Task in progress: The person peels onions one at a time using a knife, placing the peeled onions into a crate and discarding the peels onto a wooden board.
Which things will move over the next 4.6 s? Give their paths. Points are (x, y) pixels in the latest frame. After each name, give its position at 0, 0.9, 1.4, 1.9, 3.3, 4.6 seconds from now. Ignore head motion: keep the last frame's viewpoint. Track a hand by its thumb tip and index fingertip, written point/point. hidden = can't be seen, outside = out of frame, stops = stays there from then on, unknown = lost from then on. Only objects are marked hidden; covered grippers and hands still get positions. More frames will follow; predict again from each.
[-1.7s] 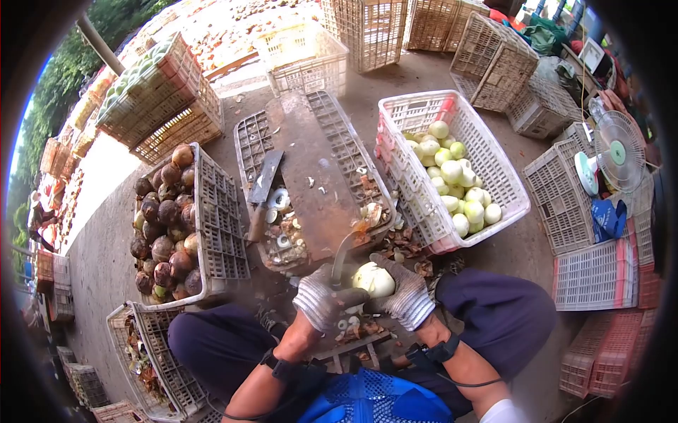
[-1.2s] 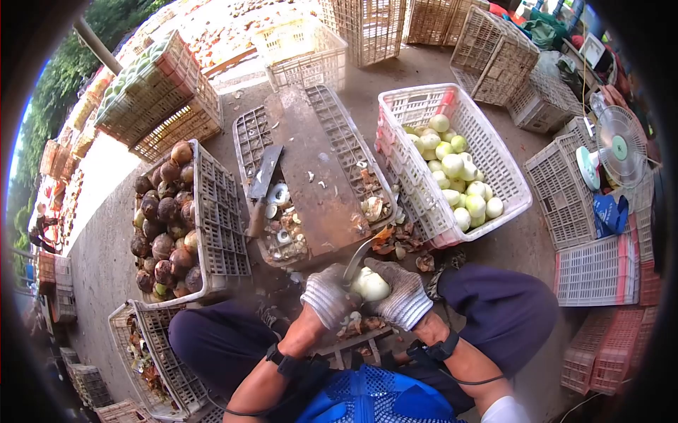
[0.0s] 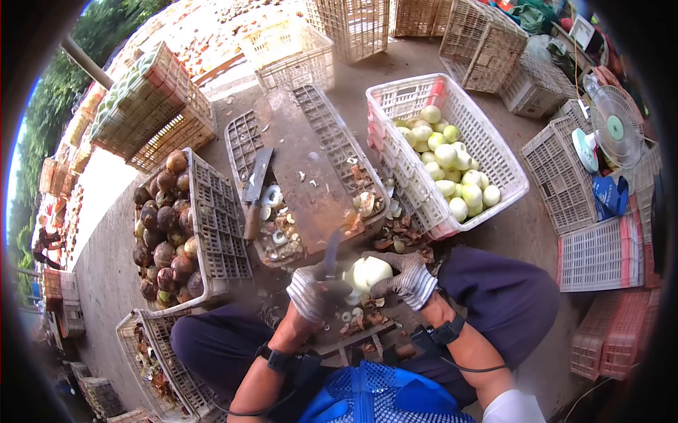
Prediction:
curved peeling knife: (331, 254) (312, 247) (319, 241) (324, 244) (324, 279) (321, 272)
large pale peeled onion: (371, 275) (380, 261) (448, 192) (465, 154) hidden hidden
white cup-shaped peel: hidden (341, 274) (345, 273) (347, 277) (324, 304) hidden
left hand: (348, 284)/(350, 272) (322, 276)/(325, 270) (331, 274)/(331, 264) (334, 280)/(333, 267) (314, 303)/(312, 294) (340, 308)/(331, 293)
right hand: (369, 297)/(364, 260) (396, 269)/(377, 250) (443, 205)/(438, 197) (476, 159)/(470, 155) (387, 271)/(388, 270) (344, 292)/(336, 274)

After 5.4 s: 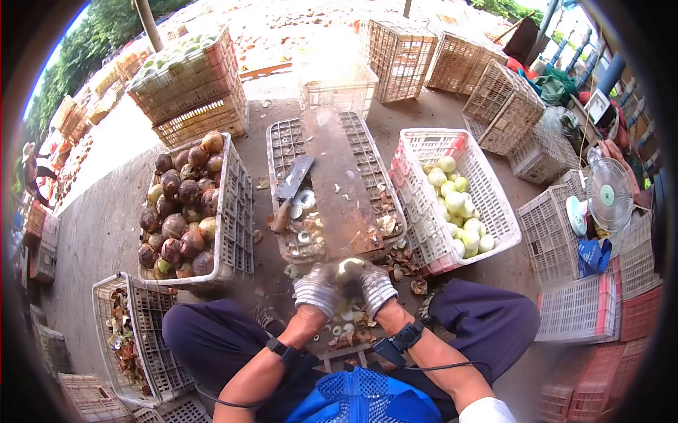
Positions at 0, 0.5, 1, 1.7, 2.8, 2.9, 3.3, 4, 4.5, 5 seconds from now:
curved peeling knife: (324, 257) (320, 254) (304, 247) (68, 294) (184, 203) (153, 209) (159, 208) (164, 207) (169, 205) (182, 199)
yellowish cup-shaped peel: hidden (339, 265) (334, 262) (96, 286) hidden hidden hidden hidden hidden hidden
left hand: (347, 283)/(342, 273) (330, 283)/(327, 280) (309, 277)/(305, 275) (93, 295)/(92, 289) (213, 226)/(213, 216) (175, 223)/(175, 214) (154, 260)/(148, 252) (166, 222)/(165, 225) (175, 218)/(170, 218) (173, 218)/(177, 215)
right hand: (347, 277)/(345, 266) (352, 285)/(347, 259) (362, 286)/(354, 266) (372, 272)/(355, 263) (462, 229)/(450, 229) (442, 231)/(433, 230) (420, 202)/(407, 210) (358, 264)/(354, 260) (262, 253)/(267, 249) (185, 225)/(186, 211)

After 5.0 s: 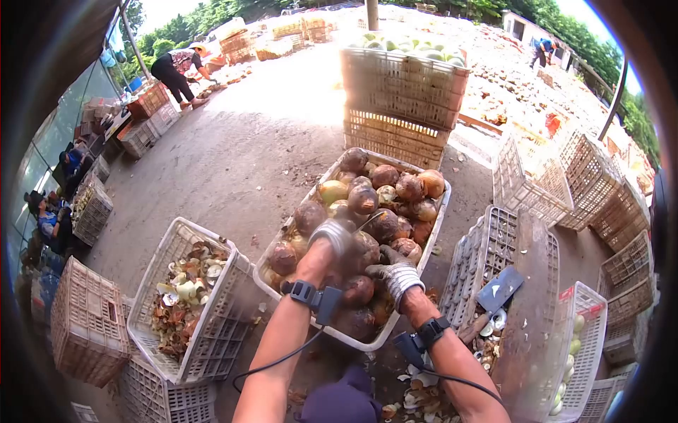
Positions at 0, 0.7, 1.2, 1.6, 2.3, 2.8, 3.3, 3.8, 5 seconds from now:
curved peeling knife: (366, 223) (454, 279) (520, 366) (528, 365) (502, 329) (512, 340) stops
wooden-handled cleaver: (495, 296) (495, 296) (495, 296) (495, 296) (495, 296) (497, 296) (514, 337) (524, 387) (524, 351)
brown-skinned onion: (363, 250) (486, 345) (515, 371) (532, 377) (536, 380) (533, 377) (535, 377) (534, 377) (538, 383)
left hand: (341, 236)/(346, 234) (445, 332)/(443, 301) (514, 400)/(517, 384) (521, 398)/(522, 388) (496, 339)/(491, 330) (490, 321)/(481, 318) (514, 387)/(501, 367) (493, 422)/(488, 417) (496, 399)/(490, 394)
right hand: (369, 270)/(375, 251) (475, 365)/(473, 328) (499, 394)/(504, 376) (525, 388)/(543, 362) (531, 386)/(543, 363) (532, 377)/(547, 355) (537, 376)/(552, 356) (538, 376)/(546, 361) (545, 388)/(552, 367)

